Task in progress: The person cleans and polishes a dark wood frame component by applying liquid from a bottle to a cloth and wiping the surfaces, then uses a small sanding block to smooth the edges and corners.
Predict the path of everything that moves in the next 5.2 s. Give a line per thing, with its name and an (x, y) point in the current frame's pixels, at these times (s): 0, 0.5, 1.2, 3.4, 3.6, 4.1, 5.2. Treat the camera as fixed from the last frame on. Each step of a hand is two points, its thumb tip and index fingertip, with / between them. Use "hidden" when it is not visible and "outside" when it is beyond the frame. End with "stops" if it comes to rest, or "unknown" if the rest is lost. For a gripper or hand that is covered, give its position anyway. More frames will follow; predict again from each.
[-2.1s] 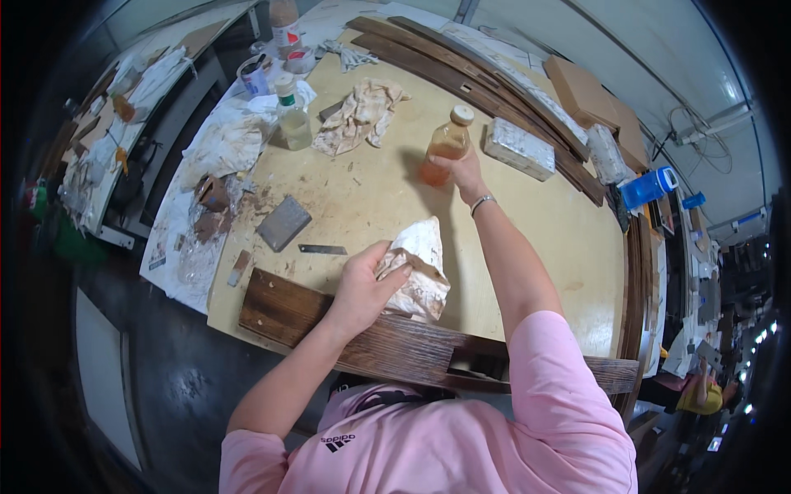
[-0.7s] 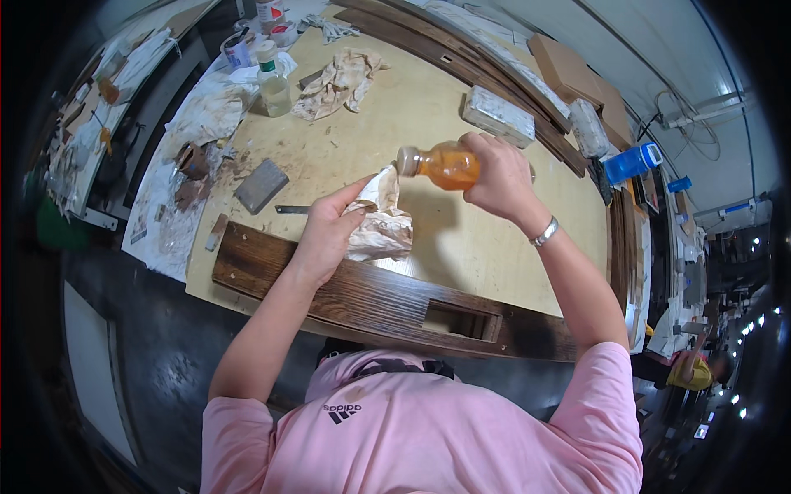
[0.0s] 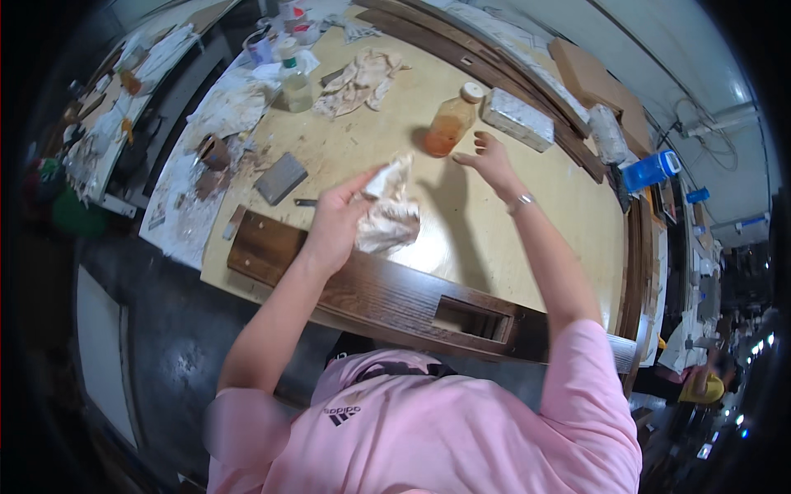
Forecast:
stained white wiping cloth: (389, 210) (315, 266) (270, 255) (525, 344) (570, 330) (582, 342) (607, 335)
dark wood plank with rectangular slot: (410, 300) (410, 300) (410, 300) (487, 313) (506, 314) (539, 323) (560, 324)
left hand: (371, 200)/(384, 166) (379, 300)/(396, 276) (318, 245)/(323, 231) (528, 331)/(541, 317) (548, 353)/(576, 343) (557, 368)/(594, 341) (598, 362)/(627, 332)
right hand: (454, 158)/(476, 133) (491, 356)/(512, 285) (488, 346)/(506, 298) (618, 340)/(628, 329) (626, 345)/(632, 336) (630, 347)/(626, 335) (643, 342)/(627, 330)

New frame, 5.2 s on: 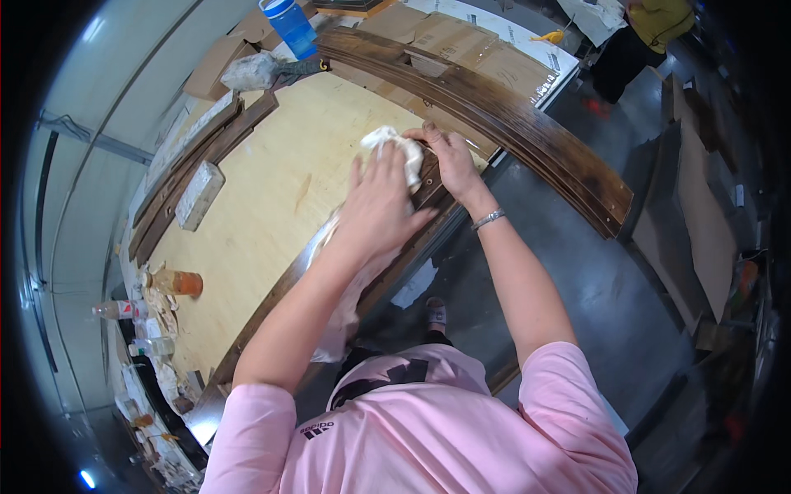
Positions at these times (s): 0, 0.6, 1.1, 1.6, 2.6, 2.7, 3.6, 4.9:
stained white wiping cloth: (371, 198) (212, 410) (254, 344) (244, 345) (250, 380) (252, 379) (240, 402) (228, 395)
dark wood plank with rectangular slot: (324, 266) (278, 324) (275, 332) (266, 337) (267, 337) (269, 337) (259, 352) (260, 348)
left hand: (423, 212)/(393, 150) (171, 406)/(161, 397) (268, 356)/(250, 328) (263, 355)/(250, 327) (249, 343)/(244, 333) (250, 344)/(247, 333) (224, 385)/(222, 366) (242, 400)/(226, 382)
right hand: (426, 120)/(402, 142) (432, 132)/(425, 127) (316, 332)/(283, 286) (316, 330)/(281, 285) (312, 328)/(282, 286) (312, 328)/(283, 285) (322, 322)/(283, 282) (331, 312)/(284, 272)

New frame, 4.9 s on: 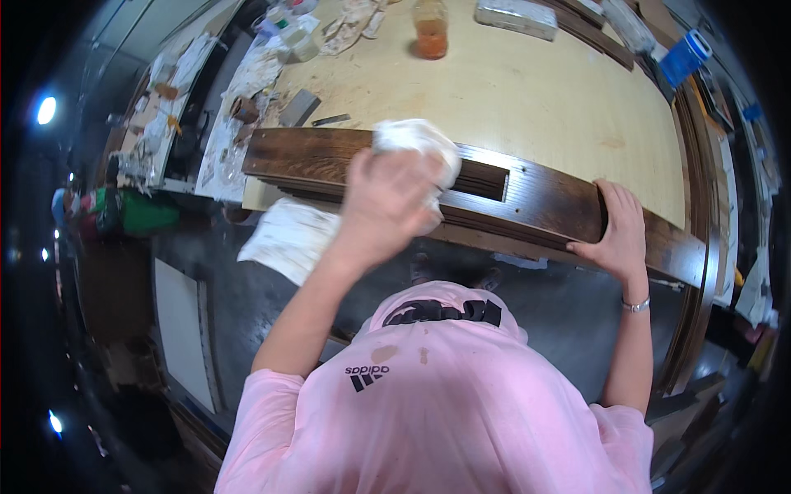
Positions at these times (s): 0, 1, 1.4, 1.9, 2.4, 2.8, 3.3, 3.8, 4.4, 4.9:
stained white wiping cloth: (389, 173) (245, 185) (258, 172) (373, 144) (264, 243) (235, 211) (253, 198) (258, 225) (256, 221) (250, 215)
dark wood plank with rectangular slot: (501, 188) (416, 182) (439, 152) (450, 175) (435, 173) (369, 162) (284, 158) stops
small thin sanding block: hidden hidden hidden hidden hidden (277, 156) (266, 134) (272, 114) (303, 116) (437, 139)
left hand: (400, 195)/(411, 162) (214, 179)/(226, 171) (225, 164)/(236, 154) (360, 151)/(358, 134) (202, 210)/(213, 196) (274, 169)/(269, 162) (271, 202)/(262, 160) (306, 238)/(301, 186) (305, 234)/(297, 176) (296, 232)/(293, 176)
right hand: (577, 243)/(598, 183) (575, 256)/(574, 210) (578, 172)/(596, 168) (539, 234)/(546, 164) (540, 234)/(545, 166) (448, 193)/(453, 153) (264, 141)/(269, 125) (280, 126)/(269, 121) (296, 124)/(303, 117) (425, 137)/(438, 140)

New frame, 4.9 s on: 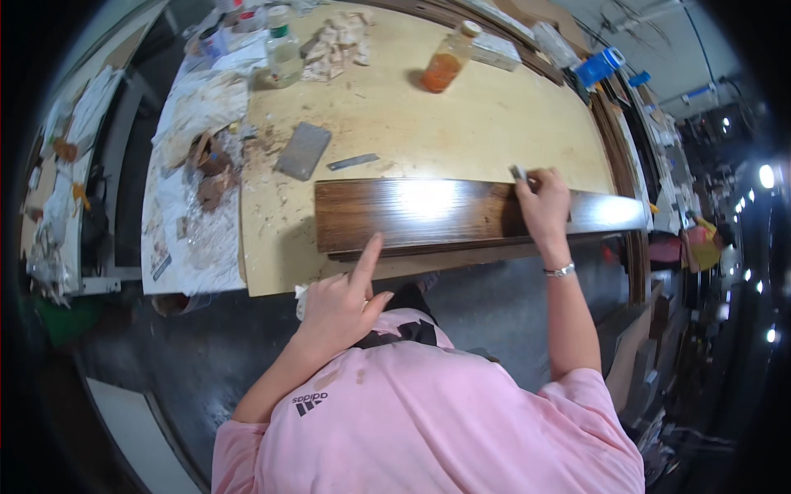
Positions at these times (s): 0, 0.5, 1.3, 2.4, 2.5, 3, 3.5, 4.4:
stained white wiping cloth: (303, 300) (340, 293) (373, 211) (365, 203) (360, 203) (358, 196) (370, 210) (279, 265)
dark wood plank with rectangular slot: (507, 210) (560, 205) (604, 205) (522, 200) (521, 201) (519, 200) (525, 204) (518, 223)
small thin sanding block: (519, 177) (588, 191) (585, 186) (643, 227) (640, 227) (621, 232) (622, 233) (308, 232)
left hand: (381, 299)/(374, 233) (351, 294)/(356, 242) (424, 197)/(426, 178) (396, 182)/(388, 175) (393, 181)/(385, 175) (392, 180)/(384, 174) (401, 180)/(395, 174) (364, 185)/(355, 170)
right hand: (509, 176)/(515, 177) (576, 184)/(581, 189) (593, 188)/(593, 189) (642, 232)/(643, 225) (639, 231)/(641, 224) (619, 236)/(625, 228) (618, 234)/(625, 228) (322, 267)/(321, 257)

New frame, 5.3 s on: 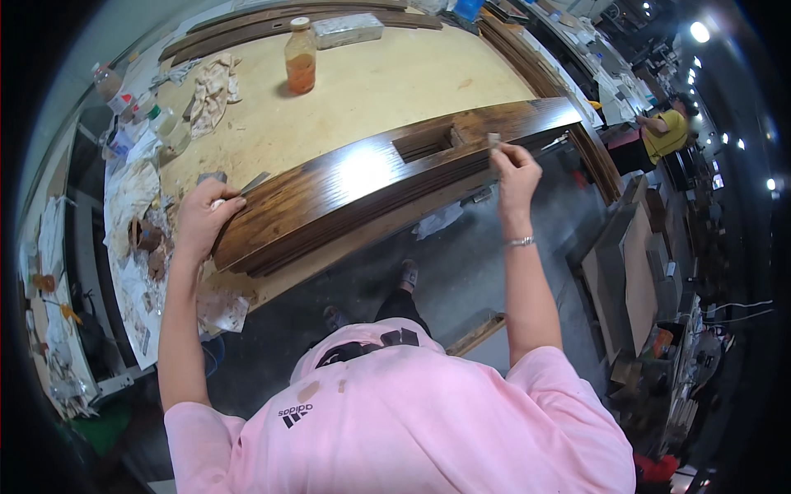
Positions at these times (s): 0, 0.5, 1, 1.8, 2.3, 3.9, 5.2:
stained white wiping cloth: (220, 303) (220, 297) (220, 299) (443, 145) (446, 143) (454, 145) (408, 200)
dark wood plank with rectangular slot: (414, 151) (410, 151) (422, 145) (478, 127) (484, 125) (495, 126) (473, 131)
small thin sanding block: (494, 148) (412, 187) (467, 154) (525, 96) (521, 97) (514, 95) (518, 143)
left hand: (237, 204)/(232, 199) (232, 207)/(227, 202) (222, 210)/(219, 205) (490, 151)/(496, 134) (483, 155)/(492, 146) (484, 156)/(493, 149) (368, 155)/(371, 145)
right hand: (494, 152)/(494, 149) (417, 189)/(426, 181) (467, 161)/(475, 156) (527, 91)/(525, 94) (522, 95)/(519, 96) (516, 100)/(515, 100) (515, 148)/(518, 137)

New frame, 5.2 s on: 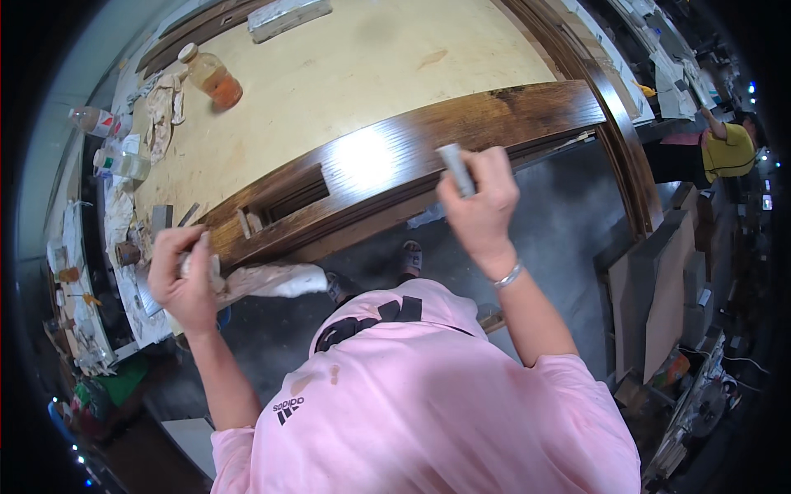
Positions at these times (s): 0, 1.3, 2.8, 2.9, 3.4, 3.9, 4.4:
stained white wiping cloth: (247, 282) (147, 328) (436, 147) (475, 149) (516, 117) (570, 103) (612, 100)
dark wood plank with rectangular slot: (365, 163) (218, 236) (347, 181) (346, 175) (352, 170) stops
small thin sanding block: (457, 169) (232, 308) hidden hidden hidden hidden hidden
left hand: (202, 240)/(197, 234) (125, 287)/(126, 274) (160, 234)/(169, 232) (161, 234)/(168, 233) (160, 234)/(168, 232) (160, 234)/(166, 235) (156, 241)/(162, 244)
right hand: (451, 176)/(456, 161) (213, 311)/(211, 268) (360, 175)/(373, 150) (391, 147)/(404, 111) (536, 90)/(540, 72) (554, 89)/(556, 76) (608, 84)/(614, 91)

